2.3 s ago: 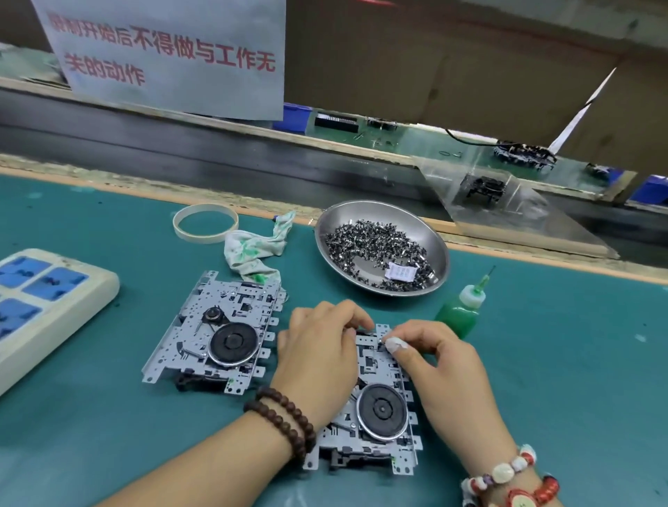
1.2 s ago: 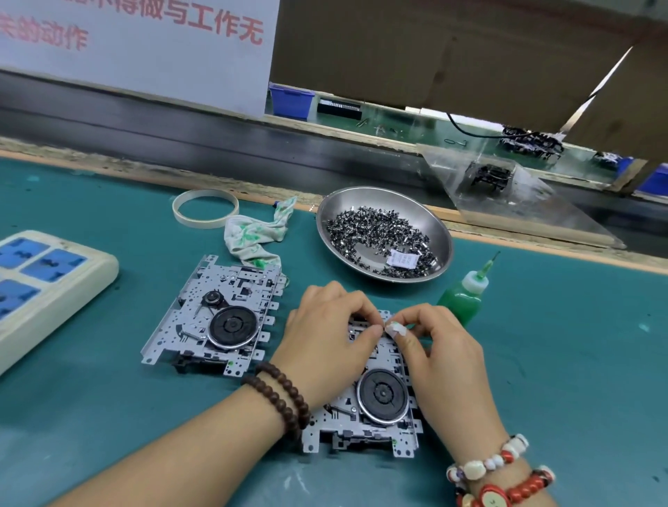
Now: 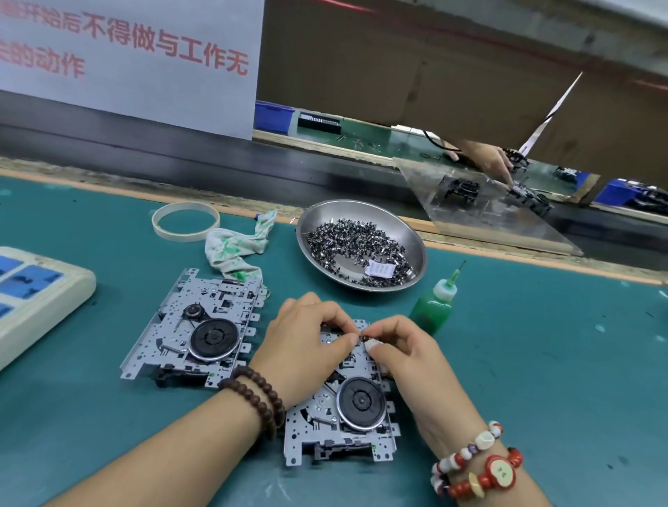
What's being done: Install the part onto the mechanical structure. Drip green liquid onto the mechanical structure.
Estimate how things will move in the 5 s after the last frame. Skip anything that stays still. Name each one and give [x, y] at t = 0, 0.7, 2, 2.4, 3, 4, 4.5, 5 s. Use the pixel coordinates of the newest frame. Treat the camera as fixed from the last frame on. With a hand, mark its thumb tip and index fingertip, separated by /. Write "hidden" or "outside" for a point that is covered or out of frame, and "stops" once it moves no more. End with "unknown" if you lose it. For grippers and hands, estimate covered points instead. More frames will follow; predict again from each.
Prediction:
metal cassette mechanism with black flywheel: [343, 395] [347, 393] [356, 390] [359, 372] [357, 373] [368, 387] stops
green liquid squeeze bottle: [432, 309] [432, 309] [432, 309] [432, 309] [431, 304] [468, 306] [458, 305] [458, 303]
left hand: [362, 329]/[361, 336] [362, 326]/[361, 335] [356, 323]/[377, 326] [358, 307]/[377, 310] [334, 304]/[348, 300] [346, 324]/[358, 336] stops
right hand: [364, 345]/[361, 336] [366, 344]/[362, 333] [454, 335]/[455, 321] [460, 326]/[458, 309] [412, 321]/[414, 300] [474, 303]/[464, 303] [468, 301]/[455, 298] [450, 295]/[457, 301]

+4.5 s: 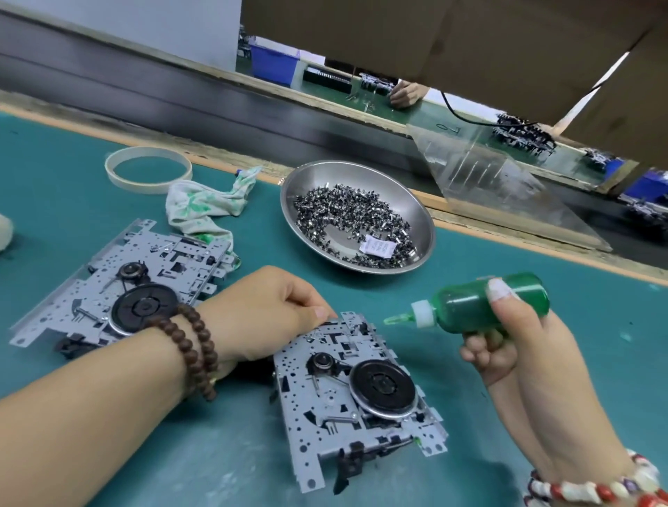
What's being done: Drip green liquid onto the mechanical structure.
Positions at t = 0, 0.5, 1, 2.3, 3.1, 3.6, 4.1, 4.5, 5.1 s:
green liquid squeeze bottle: [482, 304] [491, 298] [473, 302] [474, 303] [478, 302] [485, 298] [423, 329] [419, 328] [417, 328]
left hand: [330, 311]/[341, 326] [328, 310]/[340, 329] [329, 311]/[339, 329] [329, 311]/[341, 328] [330, 311]/[341, 326] [330, 310]/[342, 326] [337, 300]/[348, 314] stops
right hand: [489, 297]/[470, 290] [465, 286]/[474, 295] [462, 293]/[454, 296] [473, 299]/[457, 299] [473, 299]/[458, 294] [472, 291]/[466, 298] [427, 337]/[394, 324] [415, 336]/[389, 326] [417, 350]/[386, 314]

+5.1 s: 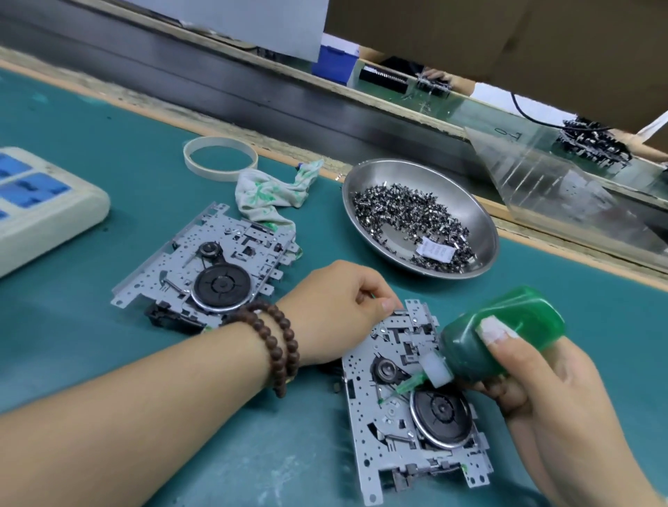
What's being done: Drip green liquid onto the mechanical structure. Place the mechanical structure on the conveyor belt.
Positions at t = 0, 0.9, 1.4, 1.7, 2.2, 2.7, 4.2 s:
metal cassette mechanism with black flywheel: [410, 399] [408, 391] [426, 361] outside outside [562, 183] [647, 121]
metal cassette mechanism with black flywheel: [211, 271] [211, 271] [211, 271] hidden hidden hidden [254, 314]
green liquid squeeze bottle: [495, 337] [557, 330] [540, 329] [552, 313] stops
left hand: [398, 297]/[403, 315] [393, 294]/[409, 307] [406, 273]/[432, 287] [595, 133]/[638, 157] outside/[639, 101] [487, 136]/[491, 146] [291, 256]/[314, 227]
right hand: [507, 359]/[455, 320] [572, 304]/[505, 308] [483, 338]/[519, 294] outside outside [586, 192]/[576, 194] [403, 231]/[398, 233]

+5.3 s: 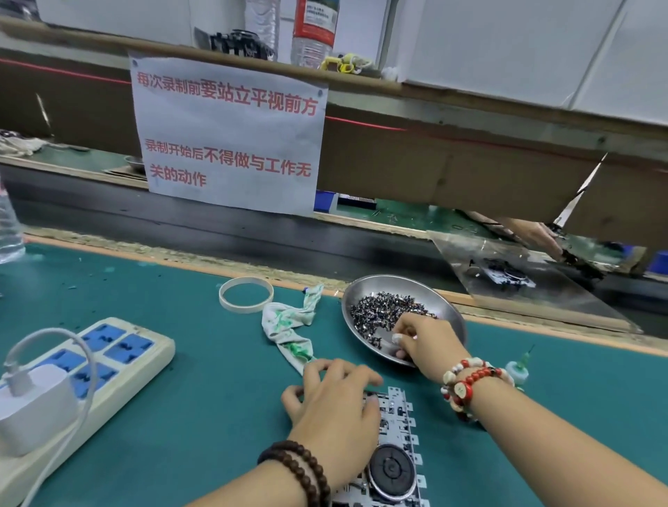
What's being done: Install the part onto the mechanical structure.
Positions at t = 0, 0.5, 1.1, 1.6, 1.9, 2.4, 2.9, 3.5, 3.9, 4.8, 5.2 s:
small black and silver part: hidden hidden [399, 388] [404, 393] [403, 397] [398, 401] [398, 398] [397, 398] [398, 400] [402, 402] [405, 404]
left hand: [371, 377]/[383, 365] [373, 364]/[391, 382] [376, 367]/[395, 377] [386, 378]/[403, 387] [384, 376]/[400, 387] [377, 386]/[392, 398] [396, 389]/[395, 398] [395, 387]/[396, 396] [396, 390]/[397, 397] [399, 395]/[412, 398] [397, 403]/[409, 411]
right hand: [396, 334]/[392, 340] [380, 337]/[390, 342] [398, 382]/[403, 384] [402, 399]/[400, 392] [399, 402]/[397, 392] [395, 404]/[399, 407] [395, 401]/[398, 405] [396, 401]/[397, 405] [395, 405]/[397, 400] [397, 409]/[398, 396] [400, 408]/[401, 393]

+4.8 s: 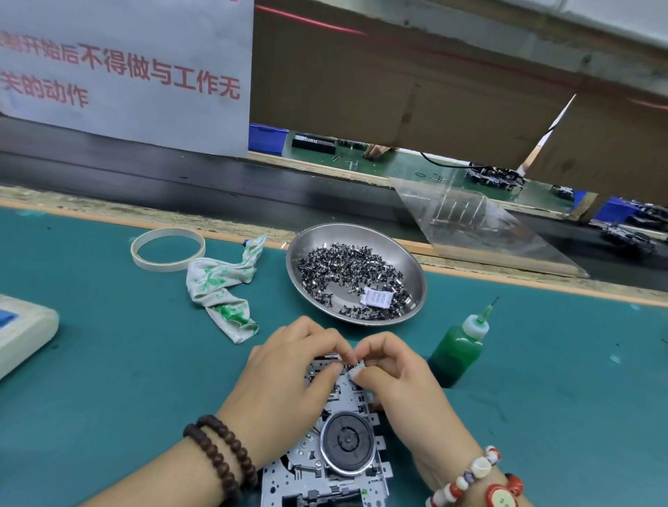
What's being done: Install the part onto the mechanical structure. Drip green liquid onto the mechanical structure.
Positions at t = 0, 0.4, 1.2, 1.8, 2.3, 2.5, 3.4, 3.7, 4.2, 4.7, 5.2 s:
green liquid squeeze bottle: [457, 351] [457, 351] [457, 351] [457, 350] [442, 323] [434, 320] [422, 334] stops
left hand: [347, 359]/[361, 363] [345, 368]/[357, 377] [325, 341]/[339, 345] [330, 355]/[328, 364] stops
right hand: [346, 373]/[347, 359] [349, 372]/[350, 357] [393, 357]/[389, 342] [435, 348]/[440, 329] [454, 322]/[438, 311] [456, 327]/[427, 304] [426, 335]/[410, 323] [422, 334]/[406, 323] stops

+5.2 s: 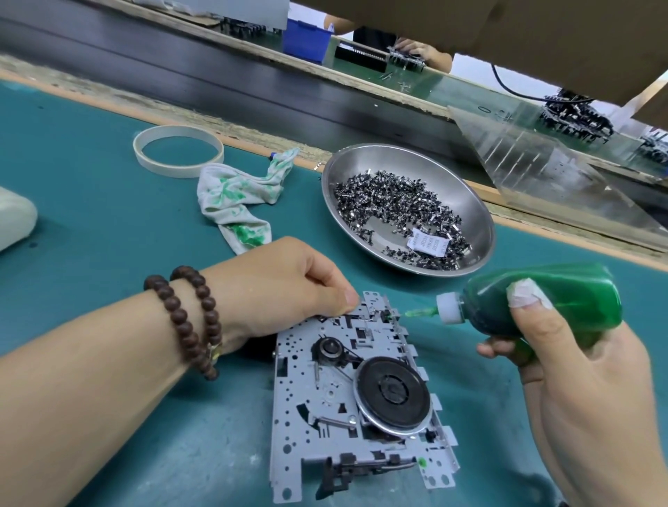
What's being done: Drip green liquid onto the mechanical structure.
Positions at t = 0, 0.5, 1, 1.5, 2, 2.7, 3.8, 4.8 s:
metal cassette mechanism with black flywheel: [358, 388] [358, 387] [356, 386] [361, 387] [364, 386] [364, 386] [361, 384] outside
green liquid squeeze bottle: [533, 300] [539, 300] [543, 299] [496, 321] [463, 337] [459, 342] [544, 304] outside
left hand: [365, 302]/[363, 312] [365, 302]/[363, 313] [362, 304]/[361, 315] [371, 295]/[368, 305] [371, 292]/[367, 304] [372, 291]/[368, 303] [370, 287]/[371, 296] [645, 101]/[655, 119]
right hand: [541, 299]/[502, 276] [549, 298]/[505, 276] [551, 297]/[509, 281] [483, 310]/[461, 306] [493, 342]/[429, 311] [480, 359]/[425, 312] [598, 288]/[497, 291] unknown

